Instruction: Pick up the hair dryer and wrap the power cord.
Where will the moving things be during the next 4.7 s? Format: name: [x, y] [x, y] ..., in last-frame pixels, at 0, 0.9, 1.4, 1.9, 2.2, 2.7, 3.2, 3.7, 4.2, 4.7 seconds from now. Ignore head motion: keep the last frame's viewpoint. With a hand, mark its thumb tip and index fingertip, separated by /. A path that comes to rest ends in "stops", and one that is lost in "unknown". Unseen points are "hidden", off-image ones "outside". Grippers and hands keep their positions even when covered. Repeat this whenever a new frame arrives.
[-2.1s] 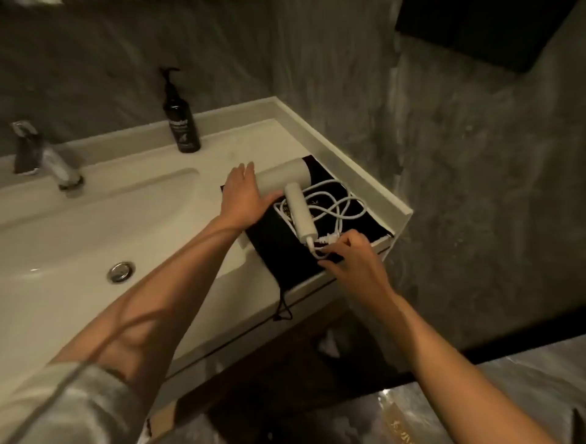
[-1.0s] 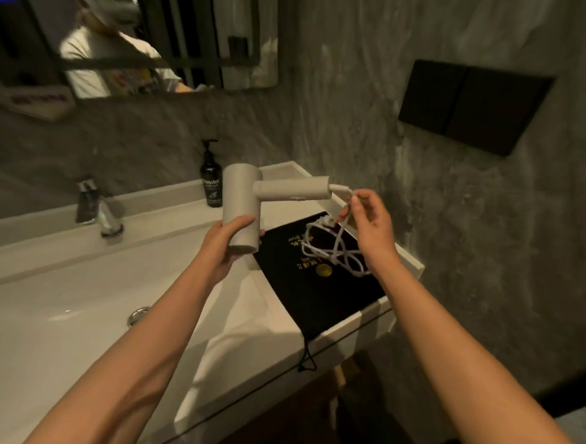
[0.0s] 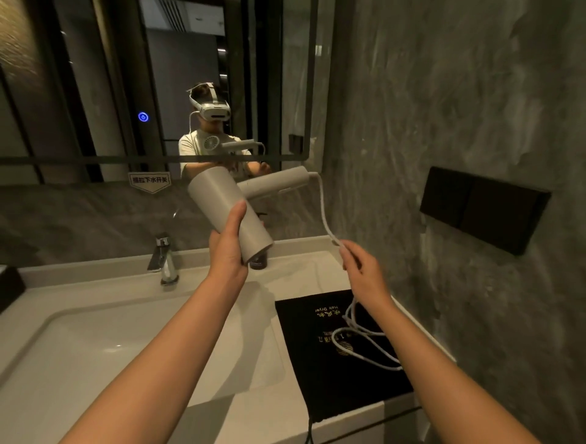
white hair dryer with power cord: [233, 196] [225, 190] [232, 184] [224, 193] [222, 197] [211, 171] [226, 196] [226, 180] [204, 169] [240, 202]
left hand: [245, 206]/[238, 214] [213, 199]/[237, 206] [242, 192]/[242, 201] [229, 202]/[217, 204] [217, 206]/[227, 210] [219, 182]/[216, 186] [225, 208]/[222, 206] [220, 193]/[239, 194] [215, 177]/[198, 181] [244, 218]/[235, 207]
right hand: [341, 249]/[332, 242] [274, 176]/[271, 183] [279, 212]/[269, 213] [305, 168]/[296, 168] [289, 160]/[283, 158] [266, 216]/[255, 214] [298, 161]/[294, 164] [268, 188]/[271, 185] [273, 215]/[269, 217] [282, 154]/[274, 154]

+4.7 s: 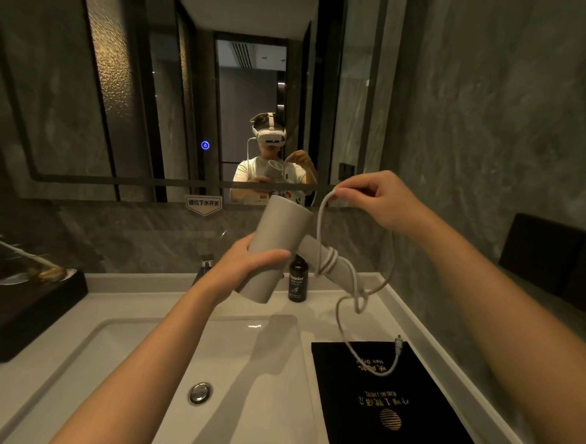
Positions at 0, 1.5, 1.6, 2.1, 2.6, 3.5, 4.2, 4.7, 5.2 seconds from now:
white hair dryer with power cord: [287, 238] [294, 237] [295, 235] [269, 204] [267, 230] [253, 203] [259, 233] [236, 197] [257, 239]
left hand: [289, 256]/[281, 241] [290, 251]/[291, 240] [293, 253]/[298, 242] [277, 214]/[271, 217] [270, 241]/[262, 238] [254, 211]/[260, 214] [256, 248]/[258, 241] [239, 206]/[244, 209] [254, 254]/[255, 247]
right hand: [336, 190]/[327, 190] [338, 213]/[334, 210] [335, 211]/[331, 213] [315, 259]/[311, 267] [350, 197]/[342, 193] [326, 230]/[316, 229] [339, 183]/[331, 183] [316, 237]/[309, 247] [345, 210]/[340, 208]

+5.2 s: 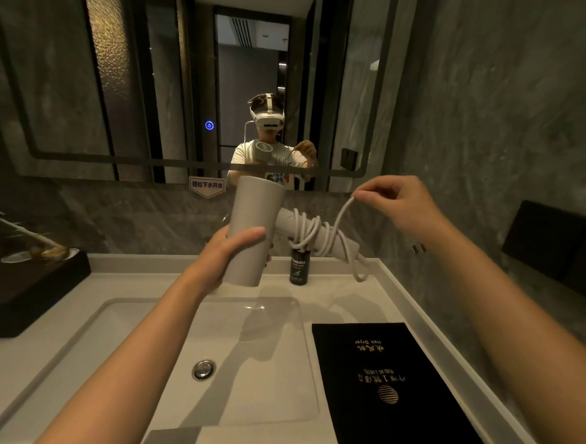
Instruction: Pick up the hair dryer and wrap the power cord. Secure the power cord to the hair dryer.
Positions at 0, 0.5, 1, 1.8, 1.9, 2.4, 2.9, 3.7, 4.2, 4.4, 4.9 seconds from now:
white hair dryer with power cord: [267, 220] [267, 200] [279, 227] [317, 306] [319, 305] [319, 303] [311, 308] [325, 313] [311, 324] [305, 325] [303, 323]
left hand: [265, 234]/[264, 228] [268, 215]/[279, 215] [296, 258]/[286, 236] [349, 219]/[357, 244] [349, 225]/[357, 243] [323, 224]/[332, 234] [324, 228]/[326, 237] [331, 223]/[345, 244] [333, 243]/[337, 257] [328, 246]/[331, 258] [331, 248]/[328, 247]
right hand: [356, 192]/[351, 191] [346, 224]/[338, 214] [367, 181]/[349, 190] [338, 201]/[338, 226] [343, 202]/[334, 221] [368, 218]/[364, 218] [365, 210]/[354, 207] [361, 201]/[340, 206] [352, 214]/[337, 209] [356, 219]/[341, 213] [343, 218]/[354, 209]

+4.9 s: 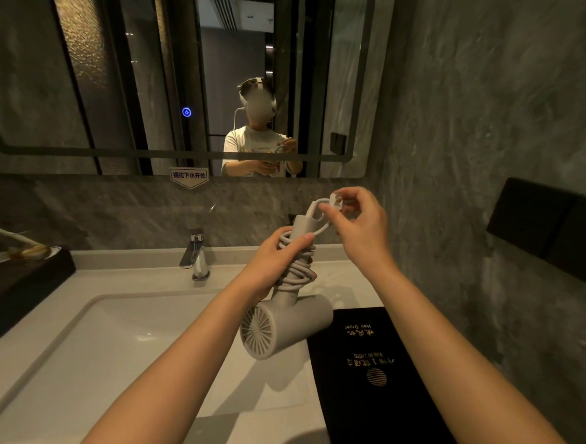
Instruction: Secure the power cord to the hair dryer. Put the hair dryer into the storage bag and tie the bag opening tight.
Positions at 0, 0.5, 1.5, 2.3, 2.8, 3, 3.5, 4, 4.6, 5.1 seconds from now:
white hair dryer with power cord: [285, 312] [279, 303] [291, 302] [271, 331] [278, 297] [299, 267] [336, 270] [378, 301] [450, 379] [466, 434]
black drawstring storage bag: [375, 370] [375, 370] [375, 370] [375, 370] [375, 370] [375, 370] [375, 370] [375, 370] [375, 370] [383, 398]
left hand: [312, 235]/[309, 235] [306, 226]/[302, 224] [317, 221]/[314, 226] [331, 290]/[335, 282] [287, 223]/[285, 226] [264, 235]/[264, 247] [327, 291]/[326, 267] [366, 310]/[372, 297] [378, 410]/[371, 390] outside/[378, 431]
right hand: [322, 203]/[334, 193] [321, 217]/[334, 204] [319, 244]/[320, 240] [312, 301]/[304, 250] [331, 287]/[346, 263] [348, 275]/[359, 265] [370, 307]/[377, 314] [405, 349]/[411, 348] [470, 437]/[483, 438] outside

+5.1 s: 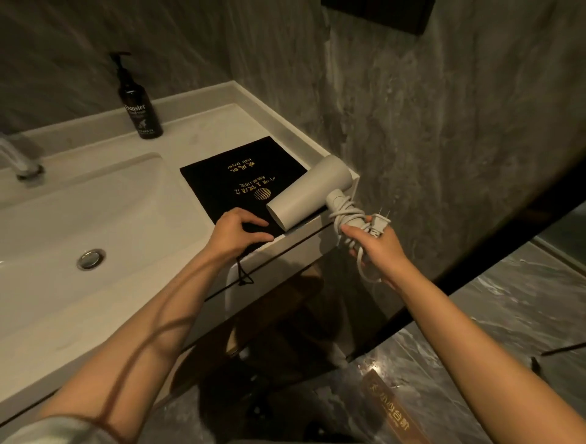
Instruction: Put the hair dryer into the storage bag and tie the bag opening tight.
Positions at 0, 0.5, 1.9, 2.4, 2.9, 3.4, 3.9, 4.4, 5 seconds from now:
white hair dryer with power cord: [320, 192] [301, 203] [279, 201] [287, 203] [279, 193] [280, 201] [273, 203] [281, 210] [281, 210]
black drawstring storage bag: [252, 188] [252, 183] [245, 177] [252, 177] [246, 167] [248, 167] [250, 170] [251, 174] [256, 179]
left hand: [273, 237]/[268, 225] [249, 196]/[248, 193] [246, 183]/[252, 184] [249, 185]/[254, 187] [243, 171]/[251, 172] [246, 182]/[253, 183] [241, 184]/[247, 185] [247, 193]/[249, 189] [219, 224]/[220, 227]
right hand: [341, 225]/[348, 224] [335, 238]/[340, 229] [265, 211]/[281, 205] [284, 226]/[303, 207] [287, 186]/[299, 186] [275, 198]/[294, 195] [263, 216]/[277, 208] [304, 212]/[319, 196] [320, 193]/[317, 195]

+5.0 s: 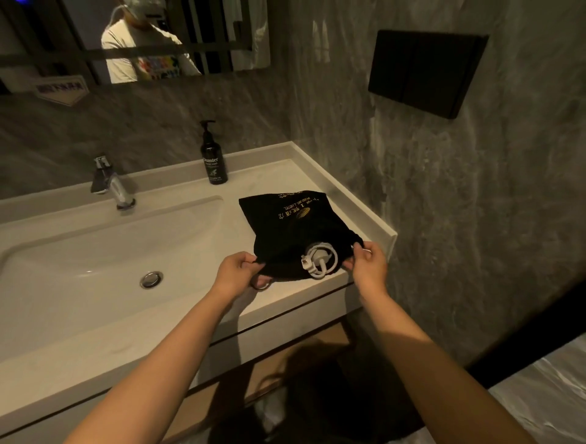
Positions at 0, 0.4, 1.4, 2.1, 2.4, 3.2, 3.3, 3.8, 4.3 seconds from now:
white hair dryer with power cord: [319, 258] [308, 222] hidden hidden hidden hidden hidden hidden hidden
black drawstring storage bag: [296, 229] [302, 205] [285, 190] [284, 201] [293, 198] [306, 217] [307, 221] [306, 202] [305, 192]
left hand: [261, 264]/[261, 267] [253, 201]/[257, 197] [226, 92]/[226, 117] [312, 61]/[279, 67] [313, 52]/[302, 58] [279, 18]/[260, 21] [275, 13]/[253, 18] [310, 95]/[284, 89] [315, 113]/[305, 120]
right hand: [356, 246]/[354, 247] [359, 190]/[354, 192] [348, 104]/[346, 113] [313, 27]/[310, 14] outside [283, 121]/[282, 132] [284, 123]/[284, 135] [293, 91]/[282, 111] [291, 85]/[294, 109]

